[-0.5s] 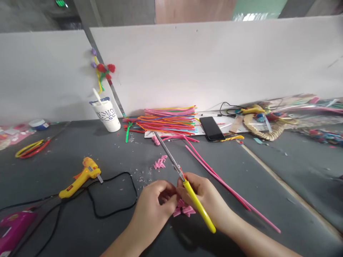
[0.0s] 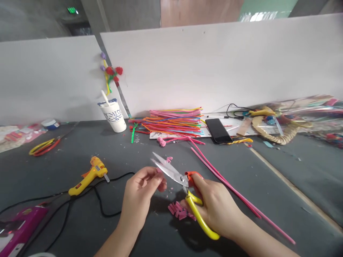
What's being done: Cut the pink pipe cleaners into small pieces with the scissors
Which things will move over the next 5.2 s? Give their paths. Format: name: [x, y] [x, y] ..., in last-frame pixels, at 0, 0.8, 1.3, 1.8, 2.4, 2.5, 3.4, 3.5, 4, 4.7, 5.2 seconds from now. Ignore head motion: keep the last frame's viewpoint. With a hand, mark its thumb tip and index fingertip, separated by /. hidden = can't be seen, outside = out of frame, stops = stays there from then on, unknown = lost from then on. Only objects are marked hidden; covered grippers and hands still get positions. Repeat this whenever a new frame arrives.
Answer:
scissors with yellow and red handles: [186, 185] [182, 189] [181, 189] [182, 190] [199, 171] [197, 174] [190, 181] [187, 186] [182, 189] stops
short pink pipe cleaner piece: [161, 175] [151, 172] [151, 172] [150, 172] [182, 192] [187, 199] [173, 179] [162, 171] [152, 169] stops
left hand: [161, 174]/[163, 176] [152, 174]/[154, 177] [152, 174]/[154, 175] [152, 172]/[154, 175] [184, 194]/[184, 202] [189, 203]/[189, 210] [174, 181]/[174, 182] [164, 175]/[165, 174] [154, 171]/[158, 172] stops
right hand: [185, 199]/[193, 194] [181, 199]/[191, 195] [179, 201]/[191, 198] [180, 201]/[191, 197] [188, 187]/[184, 186] [188, 193]/[185, 197] [185, 196]/[193, 197] [184, 203]/[192, 198] [180, 201]/[189, 198] [178, 203]/[191, 200] [179, 203]/[191, 202]

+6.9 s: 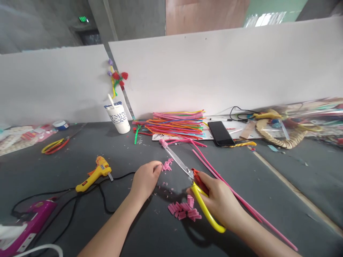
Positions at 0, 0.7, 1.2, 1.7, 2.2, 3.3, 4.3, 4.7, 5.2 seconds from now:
scissors with yellow and red handles: [192, 179] [193, 175] [192, 180] [188, 184] [188, 186] [184, 188] [184, 189] [184, 189] [187, 187]
short pink pipe cleaner piece: hidden hidden [186, 192] [186, 196] hidden [152, 167] [152, 167] [153, 168] [160, 169]
left hand: [161, 165]/[164, 168] [184, 193]/[188, 195] [186, 191]/[187, 193] [189, 197]/[187, 196] [185, 196]/[188, 200] [154, 171]/[156, 170] [154, 171]/[156, 168] [154, 170]/[156, 168] [159, 170]/[160, 171]
right hand: [190, 189]/[204, 192] [191, 185]/[203, 189] [190, 190]/[193, 192] [189, 195]/[196, 196] [190, 196]/[196, 198] [184, 198]/[191, 194] [183, 199]/[193, 198] [181, 199]/[194, 198] [183, 194]/[196, 198]

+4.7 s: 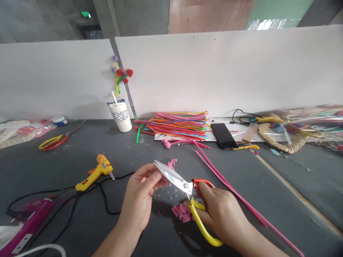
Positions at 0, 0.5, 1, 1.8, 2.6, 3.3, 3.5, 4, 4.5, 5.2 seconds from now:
scissors with yellow and red handles: [189, 191] [193, 189] [200, 182] [189, 189] [189, 191] [188, 191] [188, 191] [189, 190] [190, 192] [191, 194]
short pink pipe cleaner piece: [160, 168] [166, 170] [192, 200] [162, 171] [159, 170] stops
left hand: [161, 171]/[163, 169] [165, 171]/[166, 172] [196, 203]/[197, 208] [166, 173]/[168, 172] [161, 173]/[164, 172] [160, 172]/[163, 172] [160, 171]/[163, 171] [160, 171]/[163, 169] [162, 171]/[165, 171] [162, 171]/[166, 172]
right hand: [187, 202]/[199, 201] [189, 196]/[202, 201] [194, 200]/[198, 203] [188, 201]/[195, 194] [189, 200]/[198, 197] [187, 200]/[198, 198] [187, 201]/[198, 197] [188, 200]/[201, 200] [189, 203]/[200, 204] [188, 204]/[200, 206]

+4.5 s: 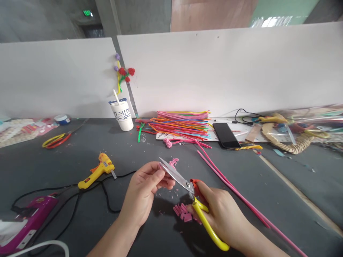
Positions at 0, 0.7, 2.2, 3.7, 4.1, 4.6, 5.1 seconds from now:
scissors with yellow and red handles: [192, 192] [192, 194] [204, 183] [194, 191] [191, 193] stops
short pink pipe cleaner piece: [161, 167] [161, 167] [197, 208] [168, 171] [161, 167] stops
left hand: [164, 171]/[167, 170] [164, 171]/[169, 172] [201, 212]/[201, 217] [170, 175]/[170, 174] [164, 172]/[165, 170] stops

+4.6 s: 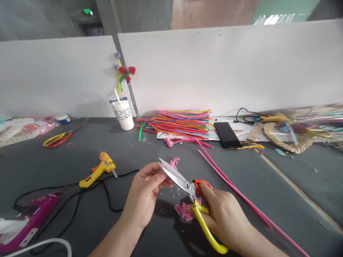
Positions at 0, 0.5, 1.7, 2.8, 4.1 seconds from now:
scissors with yellow and red handles: [192, 193] [193, 193] [207, 184] [205, 180] [190, 190]
short pink pipe cleaner piece: [162, 166] [162, 165] [197, 202] [196, 198] [160, 167]
left hand: [167, 172]/[168, 169] [167, 171]/[168, 168] [197, 199]/[203, 206] [197, 201]/[197, 206] [162, 170]/[165, 173]
right hand: [190, 203]/[200, 203] [190, 204]/[202, 205] [198, 202]/[204, 203] [195, 195]/[200, 198] [189, 200]/[198, 200]

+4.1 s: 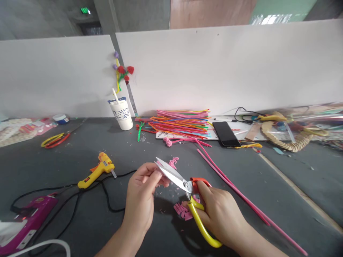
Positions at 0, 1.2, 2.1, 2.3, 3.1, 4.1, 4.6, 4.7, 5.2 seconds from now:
scissors with yellow and red handles: [189, 189] [192, 194] [203, 180] [210, 171] [205, 177] [188, 188] stops
short pink pipe cleaner piece: [159, 166] [162, 167] [179, 177] [194, 195] [192, 193] [159, 165] stops
left hand: [161, 170]/[164, 172] [164, 170]/[166, 170] [181, 182]/[183, 187] [196, 199]/[195, 205] [193, 195]/[191, 200] [160, 168]/[163, 169] stops
right hand: [188, 199]/[197, 199] [185, 205]/[200, 207] [193, 187]/[199, 195] [197, 186]/[193, 191] [195, 187]/[202, 195] [185, 201]/[196, 198] [188, 199]/[197, 199] [187, 199]/[198, 201] [188, 197]/[199, 201]

